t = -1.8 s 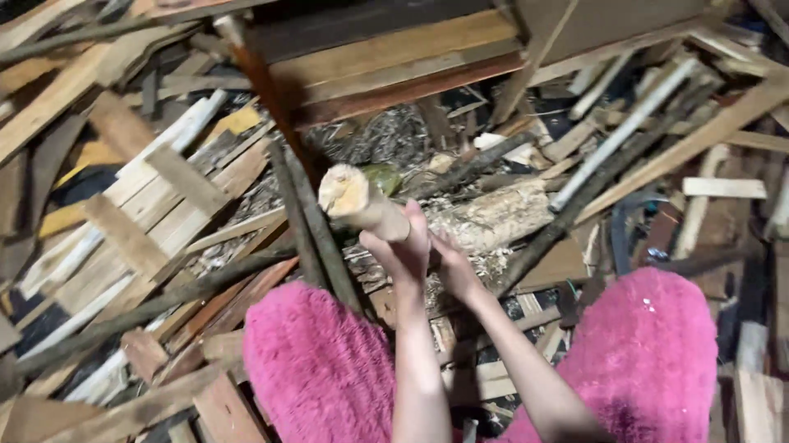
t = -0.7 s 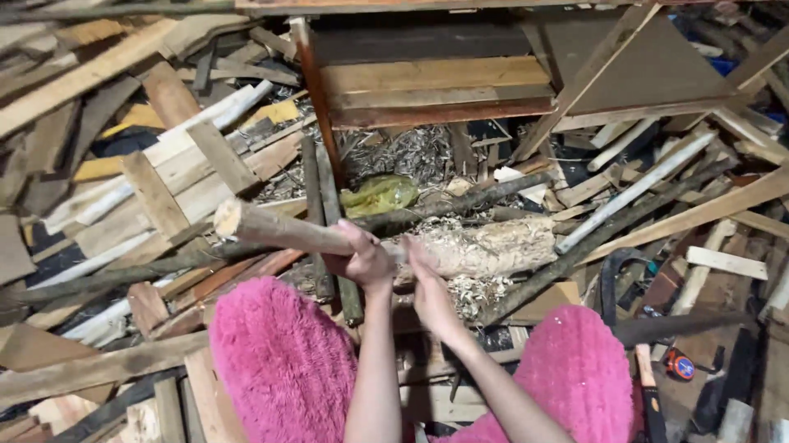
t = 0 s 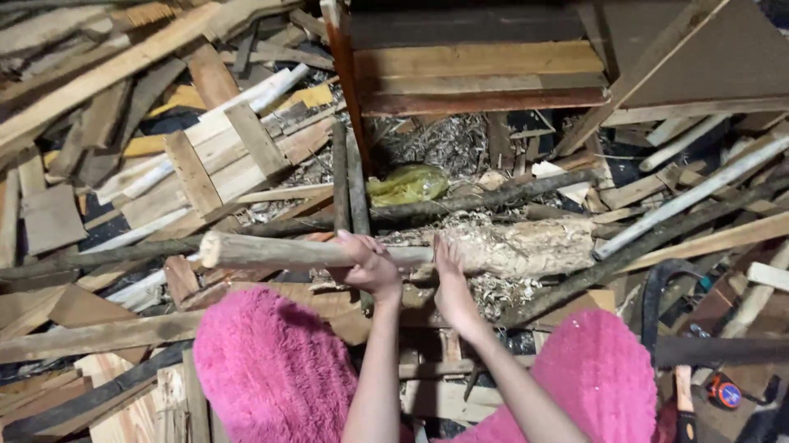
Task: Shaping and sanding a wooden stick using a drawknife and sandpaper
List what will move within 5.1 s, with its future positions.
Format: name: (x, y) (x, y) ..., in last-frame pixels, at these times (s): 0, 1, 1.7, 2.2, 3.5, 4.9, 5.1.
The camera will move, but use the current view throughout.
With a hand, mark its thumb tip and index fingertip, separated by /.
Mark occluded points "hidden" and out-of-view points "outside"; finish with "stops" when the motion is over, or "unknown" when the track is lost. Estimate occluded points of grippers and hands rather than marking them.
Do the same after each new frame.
pale peeled wooden stick: (320, 255) (337, 248) (328, 258) (322, 269) (331, 244) (356, 259) (356, 272)
reddish-brown sandpaper piece: (438, 247) (455, 248) (452, 250) (464, 256) (473, 257) (464, 243) (439, 246)
left hand: (342, 235)/(368, 251) (356, 230)/(373, 246) (347, 239)/(362, 252) (328, 250)/(358, 266) (340, 221)/(350, 235) (396, 242)/(395, 243) (378, 255)/(394, 259)
right hand: (452, 289)/(443, 236) (461, 289)/(455, 235) (456, 279)/(448, 241) (461, 289)/(457, 246) (476, 258)/(465, 232) (465, 279)/(465, 243) (451, 285)/(446, 240)

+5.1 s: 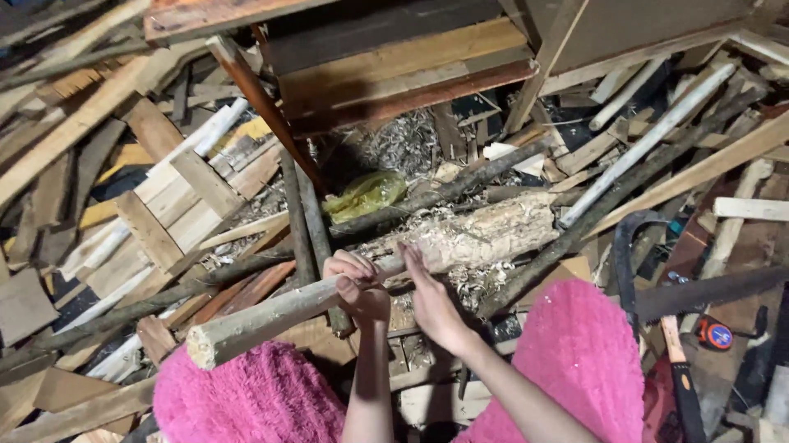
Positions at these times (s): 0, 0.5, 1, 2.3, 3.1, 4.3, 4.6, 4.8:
pale peeled wooden stick: (316, 298) (303, 301) (300, 309) (293, 307) (296, 310) (323, 313) (313, 299) (302, 294)
reddish-brown sandpaper piece: (404, 253) (394, 259) (405, 258) (413, 258) (394, 266) (416, 257) (435, 250) (435, 250)
left hand: (333, 277)/(355, 277) (317, 290)/(350, 285) (309, 294)/(343, 288) (298, 288)/(328, 282) (309, 282)/(332, 289) (339, 274)/(348, 281) (339, 265)/(350, 272) (317, 259)/(340, 273)
right hand: (424, 290)/(410, 247) (413, 284)/(399, 248) (417, 273)/(399, 240) (414, 286)/(401, 243) (414, 284)/(394, 251) (422, 286)/(407, 242) (445, 277)/(437, 240) (446, 282)/(434, 241)

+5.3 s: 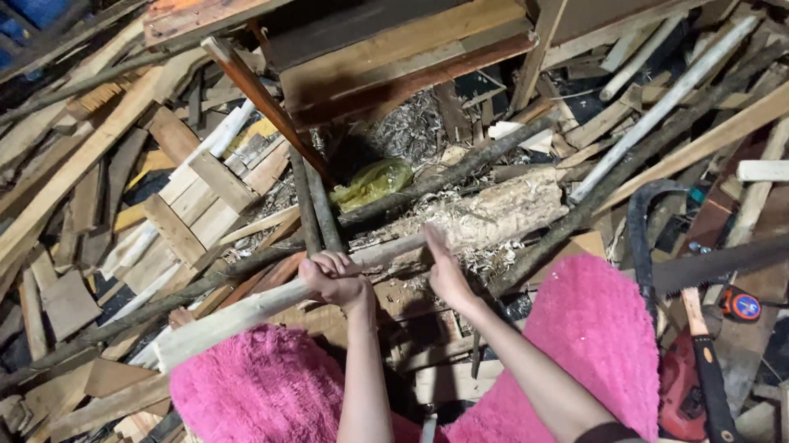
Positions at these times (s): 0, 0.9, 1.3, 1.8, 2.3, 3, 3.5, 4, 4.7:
pale peeled wooden stick: (296, 290) (300, 293) (282, 294) (394, 244) (482, 282) (480, 280) (418, 296) (461, 319) (433, 304)
reddish-brown sandpaper piece: (432, 237) (413, 240) (439, 234) (503, 263) (476, 303) (442, 300) (461, 278) (433, 287) (472, 272)
left hand: (303, 259)/(322, 274) (314, 263)/(335, 277) (286, 270)/(305, 276) (333, 208)/(348, 220) (454, 207)/(461, 208) (477, 219)/(488, 206) (378, 251)/(354, 206) (377, 269)/(326, 214) (390, 262)/(336, 220)
right hand: (424, 259)/(413, 223) (419, 270)/(400, 225) (456, 260)/(436, 215) (512, 289)/(511, 219) (482, 331)/(490, 272) (430, 324)/(419, 289) (444, 290)/(430, 256) (441, 323)/(427, 276) (474, 312)/(475, 260)

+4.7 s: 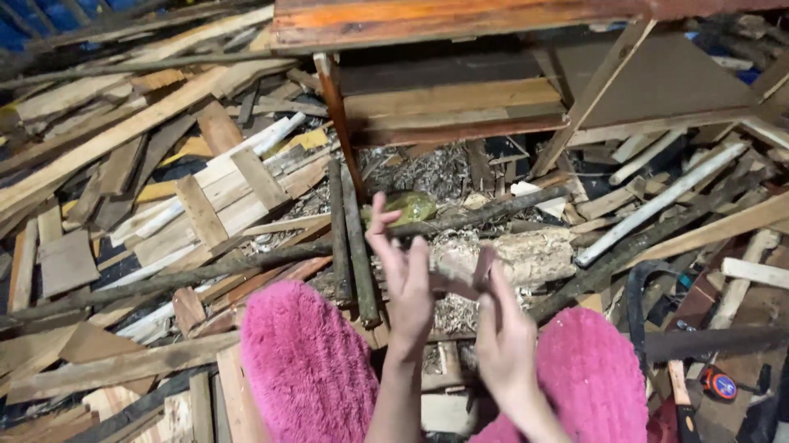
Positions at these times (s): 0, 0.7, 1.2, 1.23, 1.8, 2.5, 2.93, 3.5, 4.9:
pale peeled wooden stick: (454, 284) (462, 289) (446, 280) (444, 278) (462, 278) (454, 286) (422, 265) (417, 264) (404, 263)
reddish-brown sandpaper piece: (483, 269) (456, 275) (446, 260) (444, 261) (480, 296) (508, 293) (437, 260) (424, 266) (421, 257)
left hand: (423, 245)/(386, 203) (436, 259)/(429, 231) (435, 261)/(419, 226) (428, 261)/(412, 226) (438, 263)/(427, 240) (395, 238)/(413, 247) (347, 254)/(369, 253) (344, 261)/(367, 267) (376, 266)/(364, 246)
right hand: (480, 304)/(487, 260) (465, 300)/(455, 255) (465, 294)/(443, 257) (463, 299)/(444, 261) (504, 324)/(483, 289) (515, 306)/(513, 283) (439, 275)/(433, 243) (426, 291)/(420, 252) (418, 285)/(414, 245)

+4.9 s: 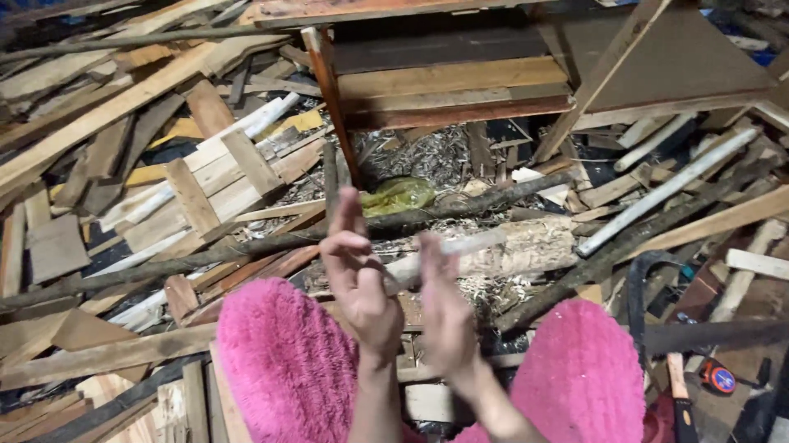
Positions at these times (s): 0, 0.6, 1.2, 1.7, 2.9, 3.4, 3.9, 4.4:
pale peeled wooden stick: (413, 263) (406, 261) (406, 266) (426, 263) (416, 262) (421, 249) (419, 243) (419, 252)
reddish-brown sandpaper piece: (429, 256) (421, 265) (420, 276) (420, 257) (428, 261) (431, 275) (458, 255) (439, 254)
left hand: (383, 266)/(371, 245) (374, 255)/(361, 272) (391, 265)/(364, 276) (392, 263)/(377, 261) (393, 258)/(378, 258) (391, 254)/(382, 237) (374, 245)/(371, 206) (405, 263)/(396, 210)
right hand: (425, 285)/(423, 243) (422, 297)/(418, 255) (420, 313)/(414, 266) (428, 297)/(417, 256) (433, 290)/(423, 257) (438, 297)/(434, 294) (463, 285)/(456, 248) (435, 284)/(434, 233)

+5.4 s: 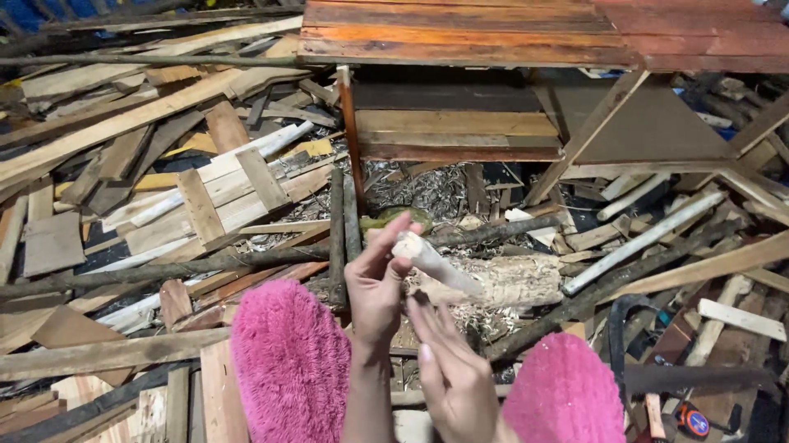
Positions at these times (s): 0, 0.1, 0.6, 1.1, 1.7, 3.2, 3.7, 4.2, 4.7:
pale peeled wooden stick: (439, 266) (440, 265) (435, 258) (420, 257) (405, 265) (381, 247) (335, 249) (330, 250) (342, 254)
reddish-brown sandpaper piece: (420, 302) (464, 284) (462, 246) (445, 289) (483, 277) (424, 283) (424, 275) (436, 273) (439, 278)
left hand: (411, 260)/(402, 218) (418, 264)/(408, 218) (445, 267)/(421, 223) (404, 250)/(380, 211) (362, 252)/(363, 221) (413, 238)/(406, 259) (356, 227)/(363, 250) (361, 234)/(357, 259) (381, 247)/(370, 267)
right hand: (434, 342)/(422, 304) (464, 327)/(454, 292) (446, 280)/(447, 241) (441, 311)/(443, 279) (488, 294)/(479, 282) (434, 309)/(419, 300) (424, 284)/(422, 263) (426, 277)/(426, 256) (436, 287)/(434, 269)

